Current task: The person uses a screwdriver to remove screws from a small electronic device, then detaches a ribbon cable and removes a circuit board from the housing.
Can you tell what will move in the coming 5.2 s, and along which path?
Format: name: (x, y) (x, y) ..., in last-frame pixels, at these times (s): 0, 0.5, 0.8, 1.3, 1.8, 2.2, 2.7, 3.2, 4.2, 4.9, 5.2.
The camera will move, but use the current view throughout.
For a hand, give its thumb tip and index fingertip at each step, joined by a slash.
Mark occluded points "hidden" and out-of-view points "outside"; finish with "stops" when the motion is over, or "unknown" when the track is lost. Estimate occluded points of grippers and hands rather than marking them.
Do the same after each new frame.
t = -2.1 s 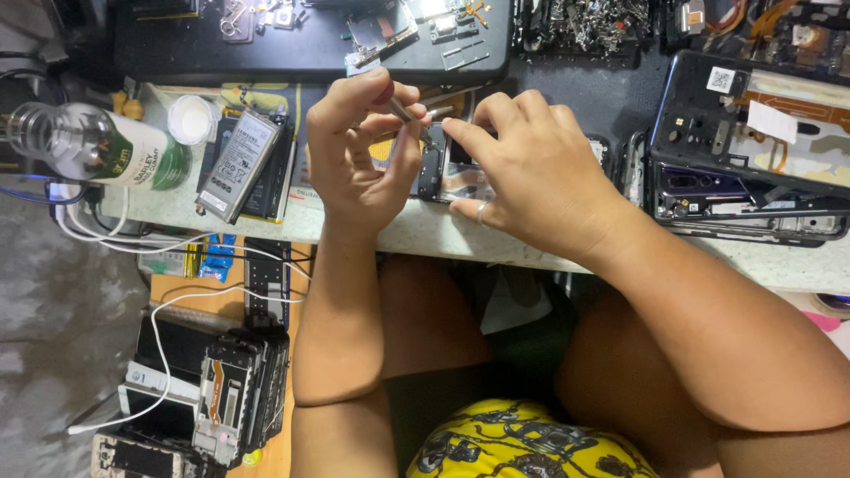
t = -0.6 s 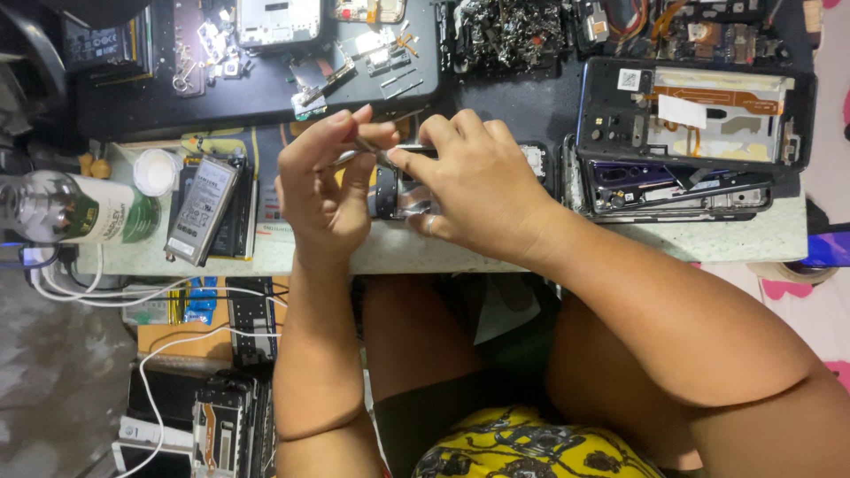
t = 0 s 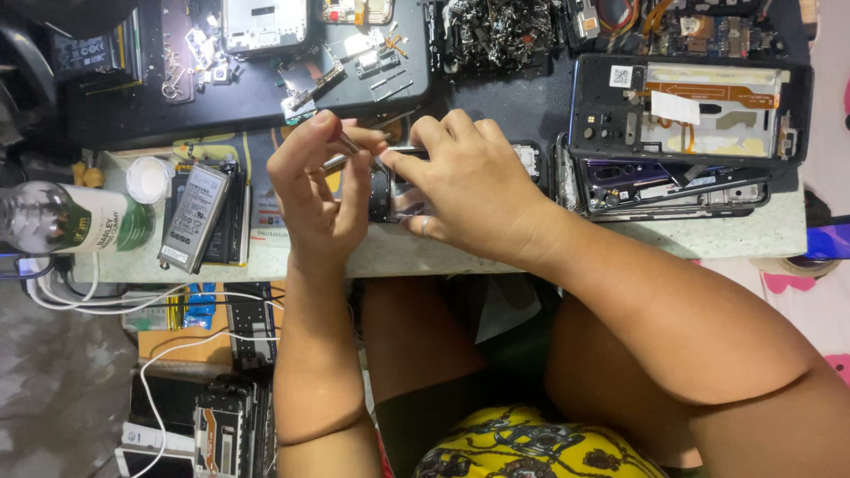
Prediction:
red-capped precision screwdriver: (349, 143) (342, 145) (346, 146) (345, 145) (344, 146) (338, 141) (313, 148) (313, 147) (315, 148) (327, 148) (328, 144)
left hand: (366, 154)/(321, 124) (365, 153)/(313, 125) (370, 151)/(320, 125) (368, 149)/(318, 120) (374, 153)/(317, 121) (361, 148)/(305, 114) (340, 152)/(259, 121) (342, 157)/(260, 126) (338, 149)/(278, 122) (344, 152)/(291, 125) (345, 158)/(299, 129)
right hand: (413, 226)/(387, 153) (406, 225)/(389, 154) (406, 226)/(388, 155) (406, 228)/(388, 156) (406, 229)/(388, 157) (406, 232)/(384, 155) (394, 190)/(390, 169) (383, 168)/(390, 161) (400, 229)/(382, 149) stops

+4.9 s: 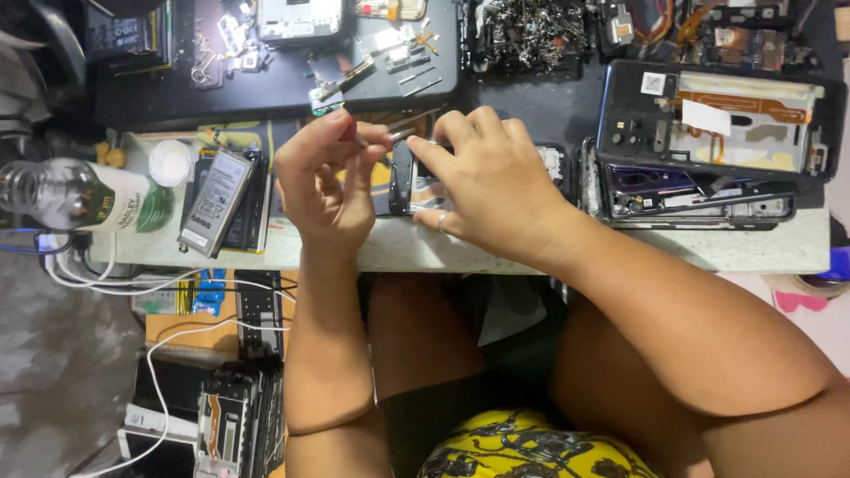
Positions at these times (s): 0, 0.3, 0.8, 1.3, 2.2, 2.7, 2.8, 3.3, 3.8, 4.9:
red-capped precision screwdriver: (363, 142) (363, 138) (351, 145) (356, 147) (358, 146) (357, 146) (356, 144) (322, 136) (333, 141) (340, 142)
left hand: (377, 147)/(331, 118) (378, 153)/(336, 123) (360, 145)/(316, 125) (376, 152)/(324, 130) (375, 146)/(328, 117) (379, 146)/(326, 118) (379, 147)/(322, 116) (347, 140)/(272, 114) (357, 142)/(288, 110) (361, 150)/(292, 123)
right hand: (422, 221)/(415, 140) (423, 221)/(415, 143) (422, 224)/(415, 145) (422, 227)/(414, 143) (422, 227)/(414, 145) (424, 229)/(414, 145) (424, 229)/(414, 144) (413, 212)/(411, 149) (416, 202)/(414, 153) (404, 169)/(407, 165)

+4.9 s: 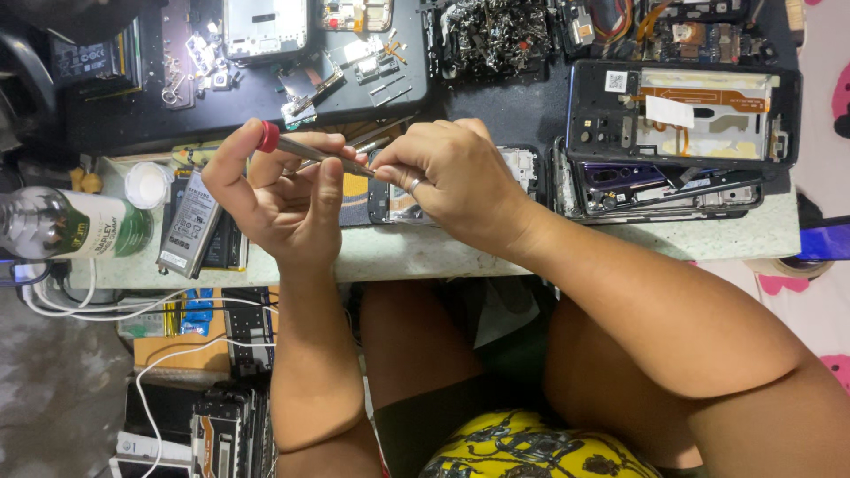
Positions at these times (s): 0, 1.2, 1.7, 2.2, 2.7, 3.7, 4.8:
red-capped precision screwdriver: (311, 153) (336, 174) (339, 162) (333, 155) (326, 161) (323, 164) (288, 157)
left hand: (333, 159)/(260, 136) (356, 175)/(301, 160) (358, 168)/(304, 144) (350, 165)/(299, 143) (340, 159)/(284, 135) (344, 162)/(285, 149) (317, 157)/(232, 144)
right hand: (378, 176)/(383, 172) (402, 227)/(374, 155) (398, 222)/(376, 161) (397, 221)/(379, 161) (397, 223)/(379, 160) (396, 222)/(378, 159) (385, 205)/(377, 165)

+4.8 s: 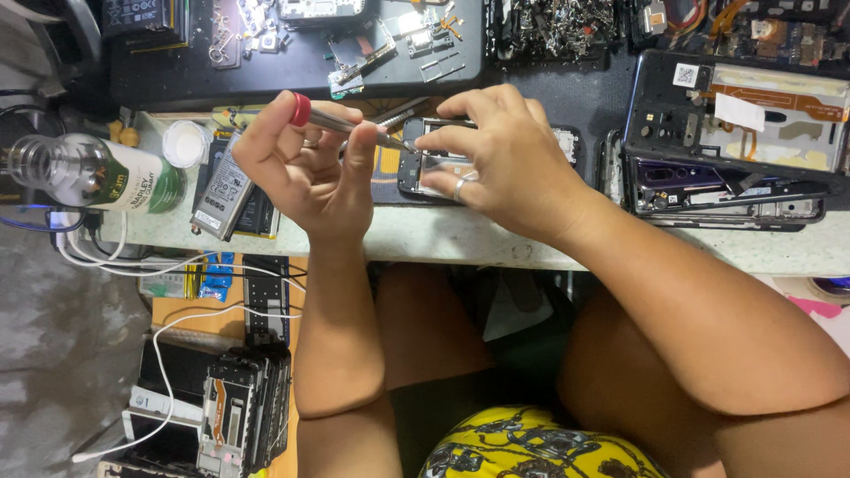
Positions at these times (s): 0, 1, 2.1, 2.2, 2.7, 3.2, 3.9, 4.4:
red-capped precision screwdriver: (343, 126) (359, 134) (363, 130) (364, 131) (365, 132) (363, 138) (371, 134) (371, 133)
left hand: (370, 130)/(291, 107) (378, 135)/(326, 110) (381, 138)/(333, 106) (386, 139)/(333, 107) (384, 142)/(337, 116) (398, 143)/(333, 110) (393, 132)/(345, 110) (390, 129)/(346, 105)
right hand: (428, 187)/(425, 145) (434, 206)/(424, 140) stops

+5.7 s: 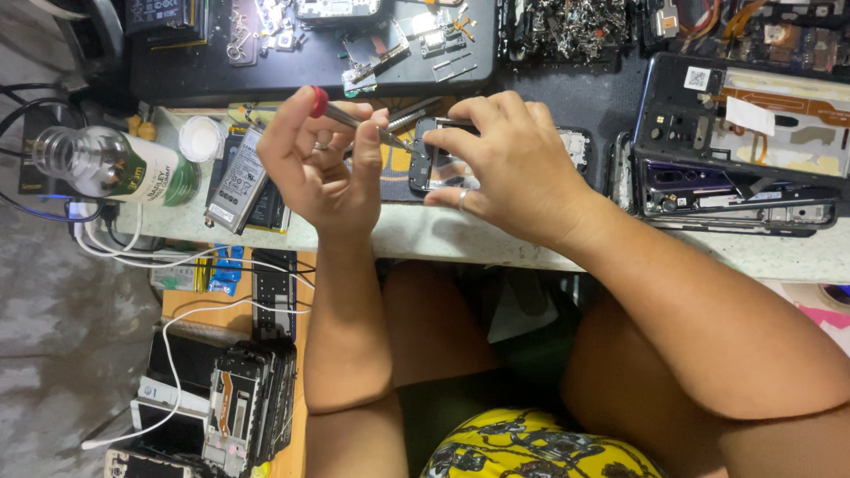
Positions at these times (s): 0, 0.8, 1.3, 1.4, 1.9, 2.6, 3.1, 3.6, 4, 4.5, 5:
red-capped precision screwdriver: (355, 122) (352, 123) (361, 137) (361, 137) (376, 140) (376, 145) (375, 143) (376, 144) (378, 140) stops
left hand: (367, 124)/(303, 96) (369, 129)/(307, 97) (377, 137)/(322, 117) (378, 140)/(325, 116) (391, 139)/(345, 114) (414, 156)/(341, 117) (391, 142)/(343, 116) (401, 150)/(348, 116) (395, 144)/(347, 117) stops
right hand: (433, 204)/(434, 138) (427, 174)/(435, 141) (438, 190)/(435, 130) stops

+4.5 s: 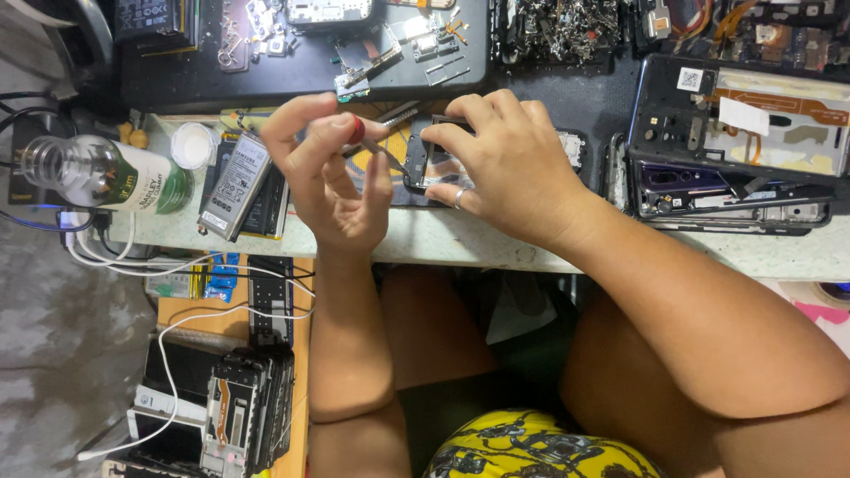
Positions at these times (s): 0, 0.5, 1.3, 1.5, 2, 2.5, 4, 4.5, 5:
red-capped precision screwdriver: (373, 147) (372, 143) (342, 134) (346, 132) (352, 135) (371, 152) stops
left hand: (386, 148)/(343, 123) (388, 152)/(343, 122) (364, 140)/(284, 116) (368, 136)/(290, 111) (374, 142)/(301, 114) (391, 153)/(340, 132) (398, 156)/(350, 130) (405, 167)/(339, 131) (397, 154)/(345, 127)
right hand: (435, 197)/(431, 134) (435, 196)/(432, 134) (437, 164)/(440, 158) (429, 157)/(435, 146) (420, 169)/(430, 151) (437, 194)/(423, 147) stops

